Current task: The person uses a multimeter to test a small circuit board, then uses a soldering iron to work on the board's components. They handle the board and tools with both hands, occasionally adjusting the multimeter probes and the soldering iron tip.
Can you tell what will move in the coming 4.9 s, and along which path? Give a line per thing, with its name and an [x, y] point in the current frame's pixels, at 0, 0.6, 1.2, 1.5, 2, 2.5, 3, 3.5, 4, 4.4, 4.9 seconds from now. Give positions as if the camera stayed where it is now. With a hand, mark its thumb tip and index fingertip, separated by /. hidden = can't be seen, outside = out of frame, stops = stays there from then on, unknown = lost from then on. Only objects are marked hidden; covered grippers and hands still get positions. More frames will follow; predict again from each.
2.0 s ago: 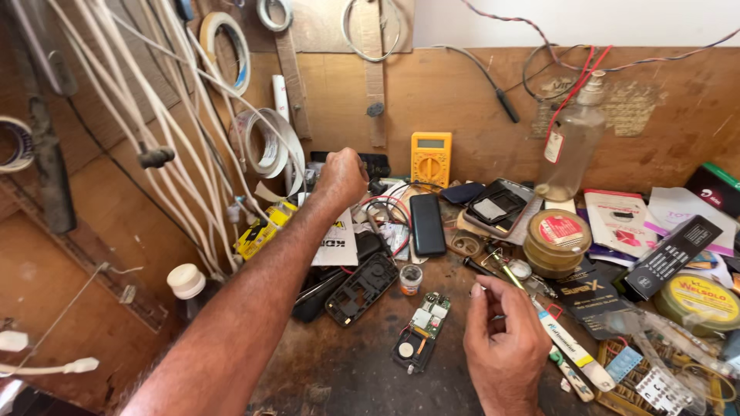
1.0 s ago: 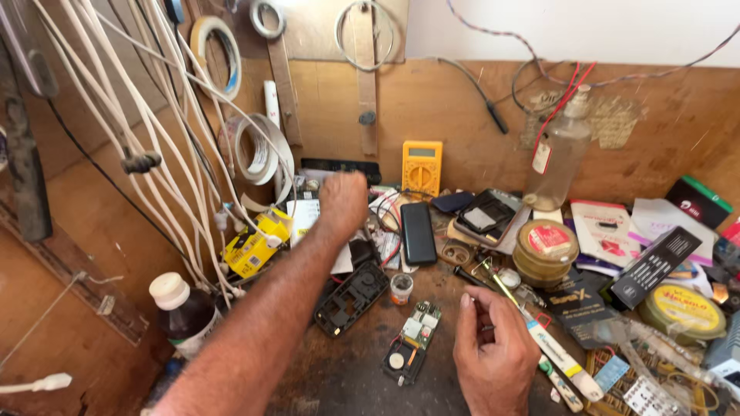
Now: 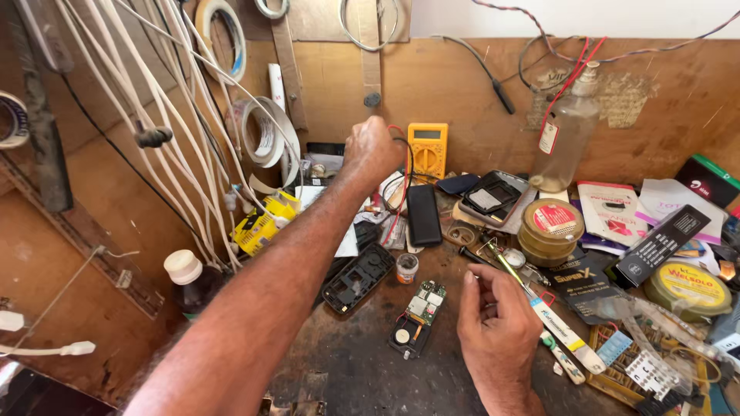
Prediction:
red multimeter probe: [399, 210] [482, 256] [467, 239] [457, 244] [461, 242] [460, 239] [458, 241] [455, 243] [450, 245] [450, 246] [460, 242]
black multimeter probe: hidden [459, 259] [460, 269] [471, 244] [476, 246] [476, 242] [476, 246] [474, 246] [468, 249] [470, 250] [483, 246]
left hand: [398, 145]/[382, 137] [485, 219]/[480, 215] [473, 230]/[476, 219] [468, 228]/[467, 231] [414, 162]/[412, 159] [434, 153]/[423, 152] [436, 149]/[424, 155] [429, 147]/[425, 155] [455, 131]/[406, 113] [446, 121]/[411, 113] [415, 131]/[416, 130]
right hand: [470, 275]/[475, 270] [472, 272]/[496, 238] [479, 268]/[463, 246] [470, 265]/[465, 276] [472, 265]/[465, 279] [470, 260]/[464, 269] [470, 263]/[467, 275] [467, 264]/[463, 274] [462, 267]/[462, 269] [464, 268]/[466, 272] [470, 264]/[471, 268]

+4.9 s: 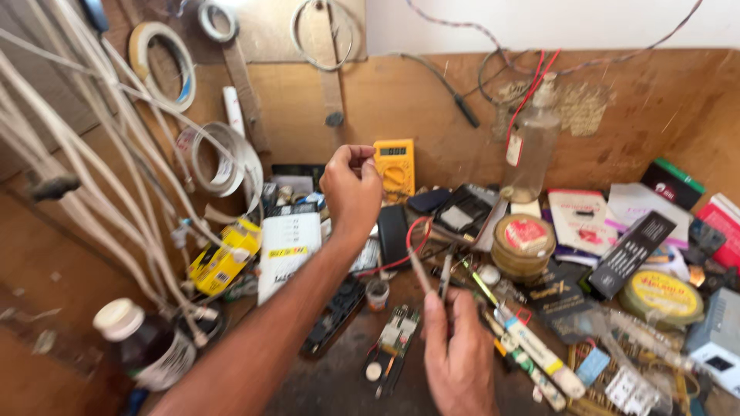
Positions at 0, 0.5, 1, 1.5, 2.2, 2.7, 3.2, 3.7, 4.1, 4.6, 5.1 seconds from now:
red multimeter probe: [421, 275] [404, 286] [360, 289] [365, 299] stops
black multimeter probe: [445, 278] [437, 294] [455, 298] [457, 294] [453, 316] stops
left hand: [368, 158]/[369, 156] [416, 294]/[418, 295] [375, 300]/[369, 287] [376, 311]/[368, 300] [374, 308]/[369, 293] [375, 309]/[367, 294] [377, 308]/[370, 295] [376, 309]/[367, 295] stops
right hand: [432, 300]/[435, 302] [425, 314]/[426, 321] [428, 319]/[434, 302] [433, 315]/[439, 300] [425, 320]/[426, 313] [422, 320]/[423, 317] stops

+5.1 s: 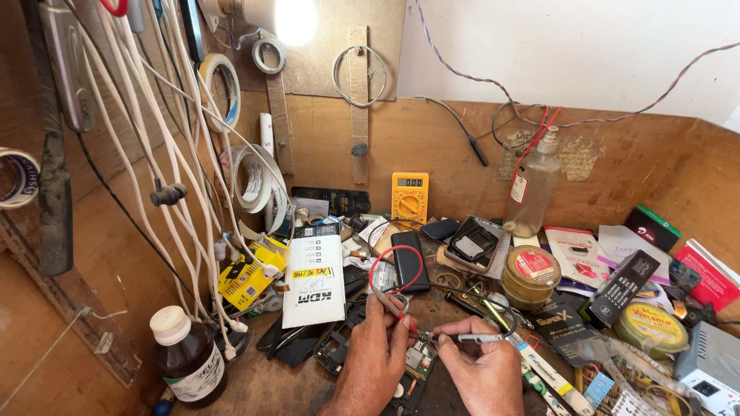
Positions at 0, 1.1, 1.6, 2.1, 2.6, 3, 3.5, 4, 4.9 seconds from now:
red multimeter probe: [394, 310] [395, 309] [394, 309] [426, 299] [460, 303] [473, 315] [471, 318] [466, 328] [466, 329]
black multimeter probe: [472, 339] [474, 340] [473, 339] [468, 298] [427, 312] [397, 303] [378, 308] [378, 309] [379, 315]
left hand: [404, 318]/[400, 308] [407, 321]/[400, 308] [406, 320]/[397, 309] [415, 322]/[424, 300] [442, 325]/[447, 315] [405, 306]/[410, 304] [398, 318]/[387, 307] [398, 316]/[387, 306] [401, 327]/[392, 321]
right hand: [442, 341]/[440, 336] [444, 341]/[442, 339] [442, 342]/[442, 338] [454, 330]/[456, 303] [453, 336]/[446, 327] [468, 324]/[456, 321] [453, 333]/[456, 317] [444, 333]/[451, 330] [441, 332]/[449, 331]

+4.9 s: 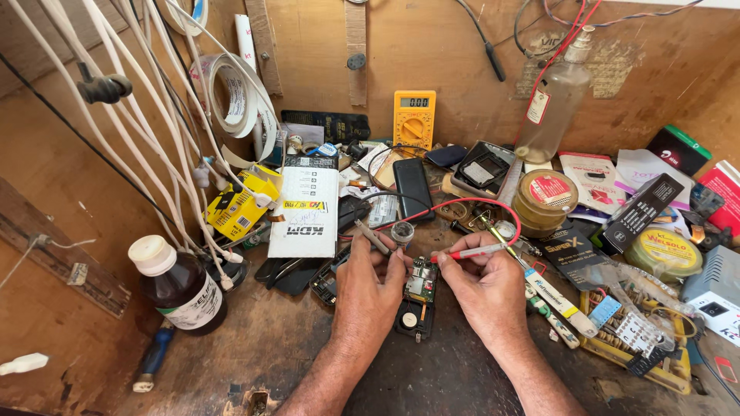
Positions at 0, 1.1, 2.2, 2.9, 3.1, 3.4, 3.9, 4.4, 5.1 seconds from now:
left hand: [399, 253]/[389, 247] [396, 251]/[389, 236] [397, 252]/[389, 246] [397, 251]/[389, 245] [397, 250]/[389, 244] [393, 244]/[386, 239] [399, 241]/[392, 233] stops

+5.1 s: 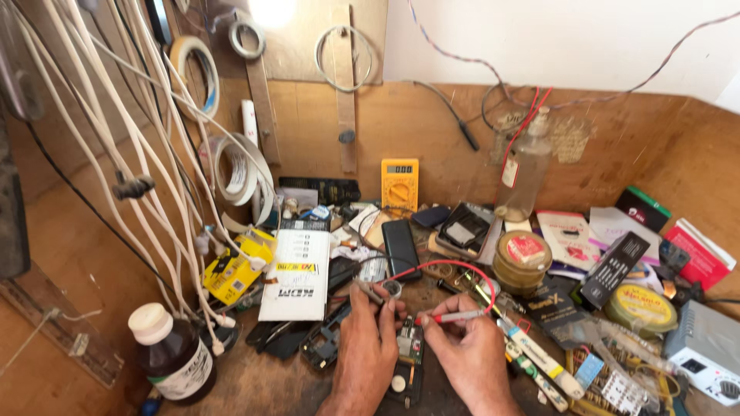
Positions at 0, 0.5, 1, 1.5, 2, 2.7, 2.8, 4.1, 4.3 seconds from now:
red multimeter probe: [456, 317] [456, 320] [453, 321] [454, 321] [458, 317] [455, 291] [450, 290] [446, 289] [442, 288]
black multimeter probe: [372, 295] [369, 296] [365, 296] [377, 293] [361, 295] [420, 288] [437, 291] stops
left hand: [388, 303]/[382, 294] [387, 305]/[381, 297] [386, 304]/[380, 297] [395, 307]/[395, 301] [381, 309]/[383, 299] [405, 317]/[400, 285] [414, 326]/[394, 281] [402, 194]/[396, 194] [401, 194]/[392, 196]
right hand: [424, 320]/[435, 321] [424, 324]/[436, 324] [424, 324]/[434, 325] [424, 327]/[431, 324] [434, 323]/[439, 313] [430, 322]/[428, 307] [431, 323]/[427, 309] [430, 311]/[436, 306] [428, 313]/[438, 312]

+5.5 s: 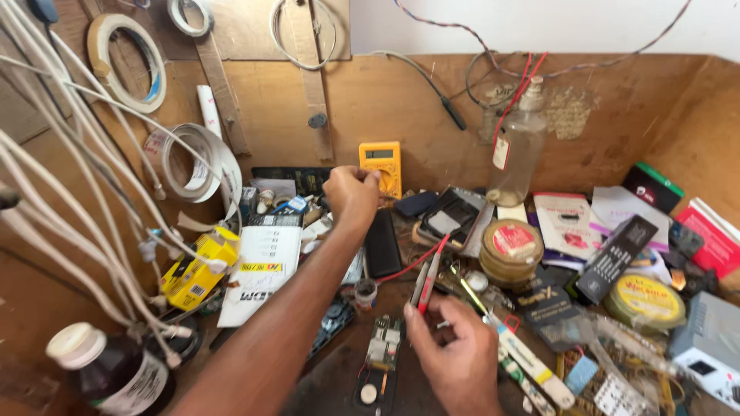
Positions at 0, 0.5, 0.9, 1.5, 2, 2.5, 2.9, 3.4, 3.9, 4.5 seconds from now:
red multimeter probe: [429, 283] [429, 295] [444, 310] [435, 320] [435, 321] [432, 321] [432, 321] [432, 325] [432, 325] [420, 289]
black multimeter probe: [419, 285] [415, 301] [327, 299] [337, 297] [336, 298] [334, 296] [333, 296] [333, 301] [333, 300] [391, 307]
left hand: [380, 171]/[376, 182] [414, 320]/[415, 311] [347, 310]/[344, 299] [355, 310]/[353, 302] [355, 311]/[353, 303] [353, 308]/[351, 298] [352, 306]/[351, 298] [354, 312]/[352, 305] [353, 311]/[351, 303] [376, 331]/[376, 310]
right hand: [410, 312]/[417, 307] [413, 332]/[412, 325] [418, 321]/[416, 308] [402, 328]/[404, 325] [399, 331]/[400, 326] [400, 327]/[401, 323] [397, 328]/[399, 321] [397, 333]/[398, 330] [398, 333]/[399, 329] [438, 317]/[433, 296]

